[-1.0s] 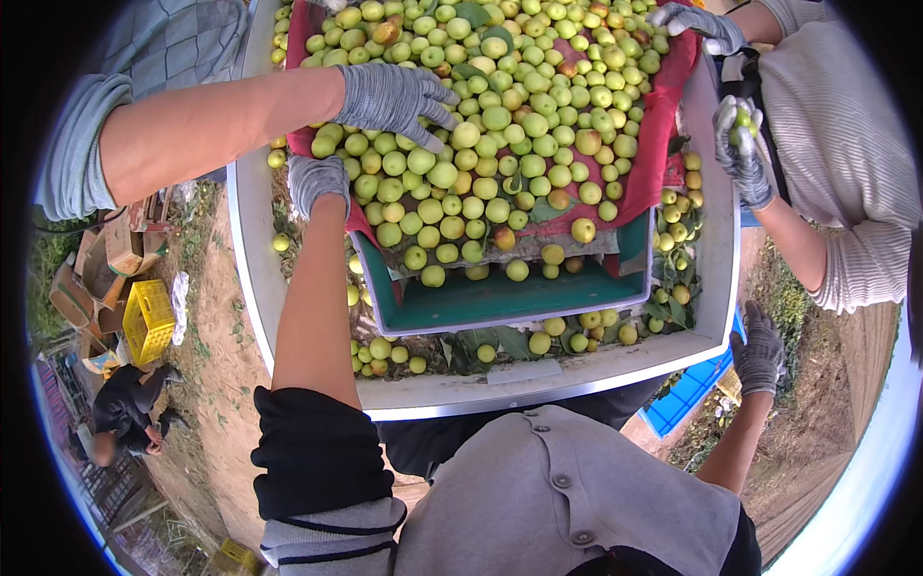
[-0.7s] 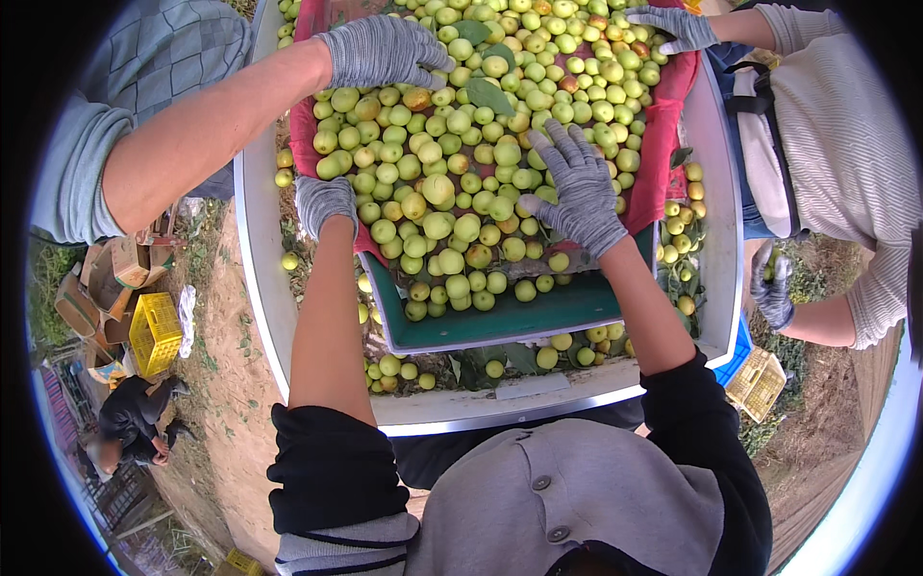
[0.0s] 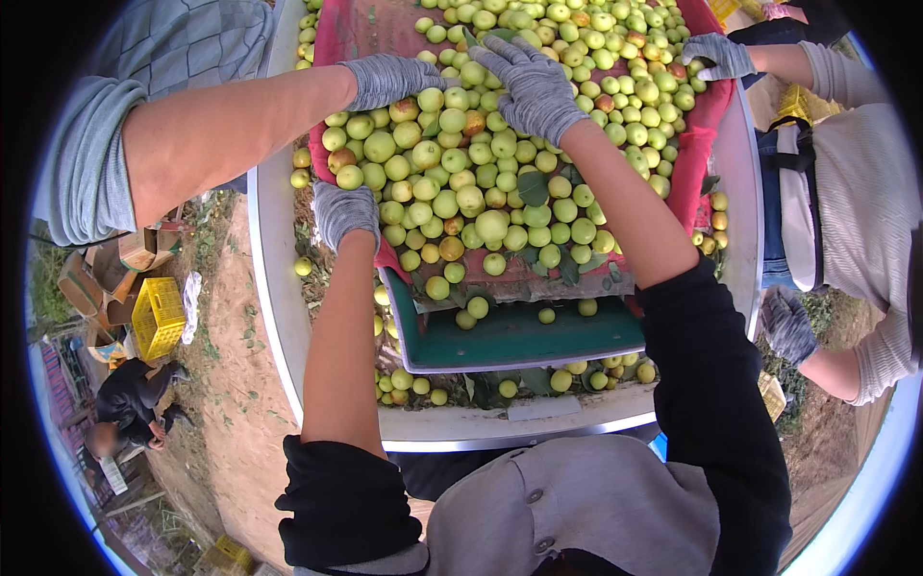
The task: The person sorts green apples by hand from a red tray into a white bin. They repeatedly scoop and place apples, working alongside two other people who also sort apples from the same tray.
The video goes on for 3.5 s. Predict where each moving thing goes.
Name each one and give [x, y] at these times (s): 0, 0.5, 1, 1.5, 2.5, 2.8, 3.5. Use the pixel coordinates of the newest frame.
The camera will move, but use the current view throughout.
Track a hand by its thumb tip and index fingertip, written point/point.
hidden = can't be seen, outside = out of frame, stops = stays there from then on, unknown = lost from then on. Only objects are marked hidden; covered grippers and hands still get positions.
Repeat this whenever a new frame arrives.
bunch of green apples: [512, 122] [558, 157] [588, 173] [592, 180] [592, 180] [424, 210] [591, 219]
green leaf: hidden hidden [629, 97] [617, 110] [501, 206] hidden hidden
right hand: [499, 93]/[478, 51] [535, 103]/[528, 98] [598, 127]/[596, 110] [624, 119]/[616, 92] [528, 257]/[511, 222] [376, 210]/[363, 182] [579, 187]/[605, 142]

